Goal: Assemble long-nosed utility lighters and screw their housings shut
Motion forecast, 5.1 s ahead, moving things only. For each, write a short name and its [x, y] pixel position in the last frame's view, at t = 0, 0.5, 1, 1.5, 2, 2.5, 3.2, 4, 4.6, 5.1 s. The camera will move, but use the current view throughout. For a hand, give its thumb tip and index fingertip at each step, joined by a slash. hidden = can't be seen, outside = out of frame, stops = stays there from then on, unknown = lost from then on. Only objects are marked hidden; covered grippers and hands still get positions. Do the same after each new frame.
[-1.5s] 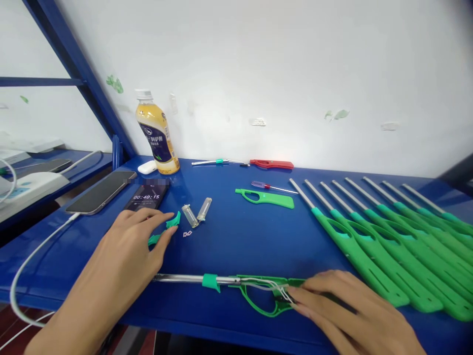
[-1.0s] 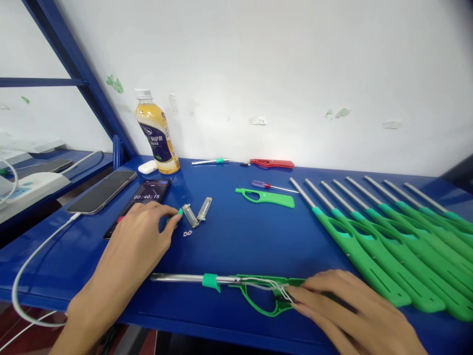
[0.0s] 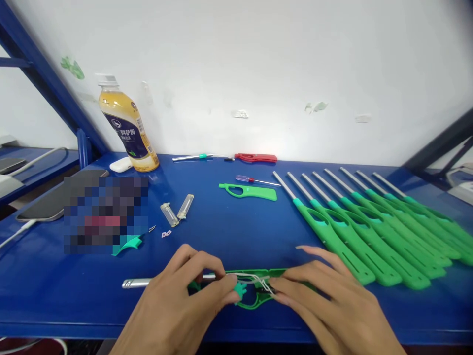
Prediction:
teal plastic trigger: [239, 290] [238, 288] [248, 286] [252, 288] [251, 288] [250, 284] [248, 281] [248, 280] [251, 278] [252, 280]
left hand: [225, 283]/[235, 288] [201, 282]/[233, 278] [213, 288]/[240, 277] [213, 281]/[240, 278] [215, 282]/[239, 286] [215, 281]/[239, 281] [227, 267]/[242, 272] [212, 272]/[237, 276] [215, 270]/[241, 273] [211, 274]/[241, 273]
right hand: [286, 287]/[272, 291] [285, 289]/[271, 291] [283, 290]/[271, 291] [283, 285]/[272, 294] [281, 280]/[275, 295] [278, 288]/[269, 295] [271, 291]/[265, 274] [254, 289]/[246, 277] [254, 286]/[251, 276] [274, 286]/[269, 275]

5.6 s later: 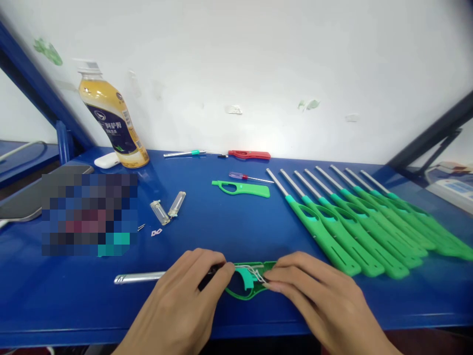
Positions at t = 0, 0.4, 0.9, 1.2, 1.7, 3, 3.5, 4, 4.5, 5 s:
left hand: [202, 277]/[234, 268] [211, 277]/[238, 272] [236, 286]/[244, 280] [237, 286]/[242, 280] [236, 288]/[241, 279] [235, 291]/[244, 279] [211, 269]/[230, 268] [201, 277]/[227, 278] [199, 274]/[227, 273] [148, 232]/[166, 222]
right hand: [275, 279]/[265, 282] [276, 279]/[267, 284] [276, 282]/[267, 289] [277, 285]/[266, 290] [269, 271]/[257, 272] [265, 285]/[256, 262] [261, 296]/[251, 262] [262, 293]/[251, 268] [267, 285]/[254, 260] [271, 204]/[251, 190]

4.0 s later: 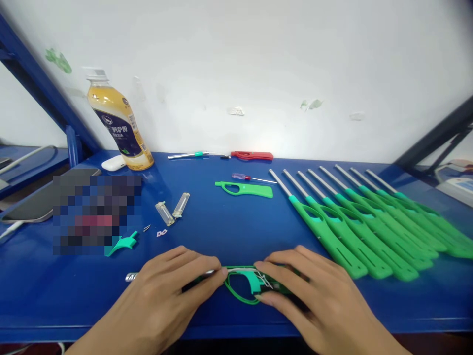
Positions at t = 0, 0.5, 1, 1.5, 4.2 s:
clear fuel tank: [181, 205] [181, 205] [181, 205] [180, 208] [278, 291]
small metal valve lever: [160, 234] [160, 234] hidden hidden [257, 279]
left hand: [206, 277]/[231, 278] [204, 274]/[231, 273] [155, 232]/[171, 222] [150, 225]/[163, 222] [247, 272]/[263, 282]
right hand: [266, 294]/[255, 268] [271, 286]/[258, 260] [275, 205]/[254, 191] [209, 209]/[183, 203] [280, 289]/[265, 278]

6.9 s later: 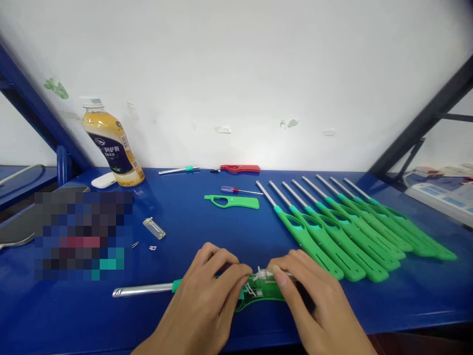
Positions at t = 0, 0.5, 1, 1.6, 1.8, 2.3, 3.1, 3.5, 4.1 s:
left hand: [238, 272]/[254, 278] [238, 272]/[255, 281] [241, 271]/[257, 279] [231, 274]/[252, 279] [238, 269]/[252, 270] [241, 273]/[254, 283] [238, 274]/[254, 285] [233, 287]/[243, 265] [223, 311]/[242, 292]
right hand: [276, 273]/[268, 273] [276, 274]/[266, 275] [276, 273]/[263, 274] [274, 276]/[259, 273] [276, 274]/[259, 270] [275, 280]/[258, 269] [276, 280]/[257, 269] [274, 276]/[262, 264] [277, 272]/[267, 277]

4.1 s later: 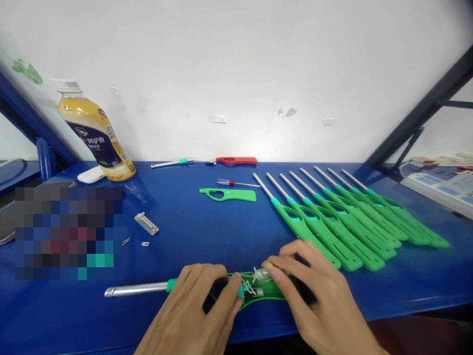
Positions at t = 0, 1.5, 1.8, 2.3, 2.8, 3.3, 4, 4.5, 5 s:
green lighter body with metal nozzle: [236, 286] [237, 284] [236, 284] [230, 285] [228, 287] [228, 287] [221, 288] stops
green housing cover: [230, 194] [230, 194] [228, 194] [226, 194] [230, 206] [239, 214] [249, 282] [246, 289] [274, 246]
left hand: [219, 306]/[238, 286] [221, 297]/[251, 280] [229, 299]/[251, 278] [224, 297]/[244, 273] [226, 292]/[235, 252] [225, 292]/[232, 252] [196, 277]/[207, 253] [190, 278]/[214, 266] [197, 279]/[217, 274]
right hand: [274, 265]/[264, 270] [270, 275]/[266, 283] [283, 276]/[269, 279] [253, 206]/[236, 197] [257, 213]/[232, 210] [260, 222]/[243, 216] [301, 281]/[264, 280] [298, 282]/[261, 295] [312, 269]/[284, 248]

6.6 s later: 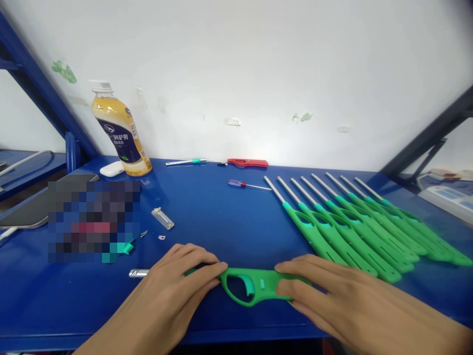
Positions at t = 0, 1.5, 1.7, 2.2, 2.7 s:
green lighter body with metal nozzle: [233, 283] [233, 282] [237, 280] [242, 288] [244, 279]
teal plastic trigger: [249, 285] [251, 286] [257, 287] [264, 294] [265, 285]
green housing cover: [264, 285] [266, 287] [271, 288] [280, 295] [280, 285]
left hand: [212, 275]/[233, 270] [196, 277]/[215, 268] [192, 283]/[223, 265] [189, 284]/[237, 265] [196, 277]/[237, 257]

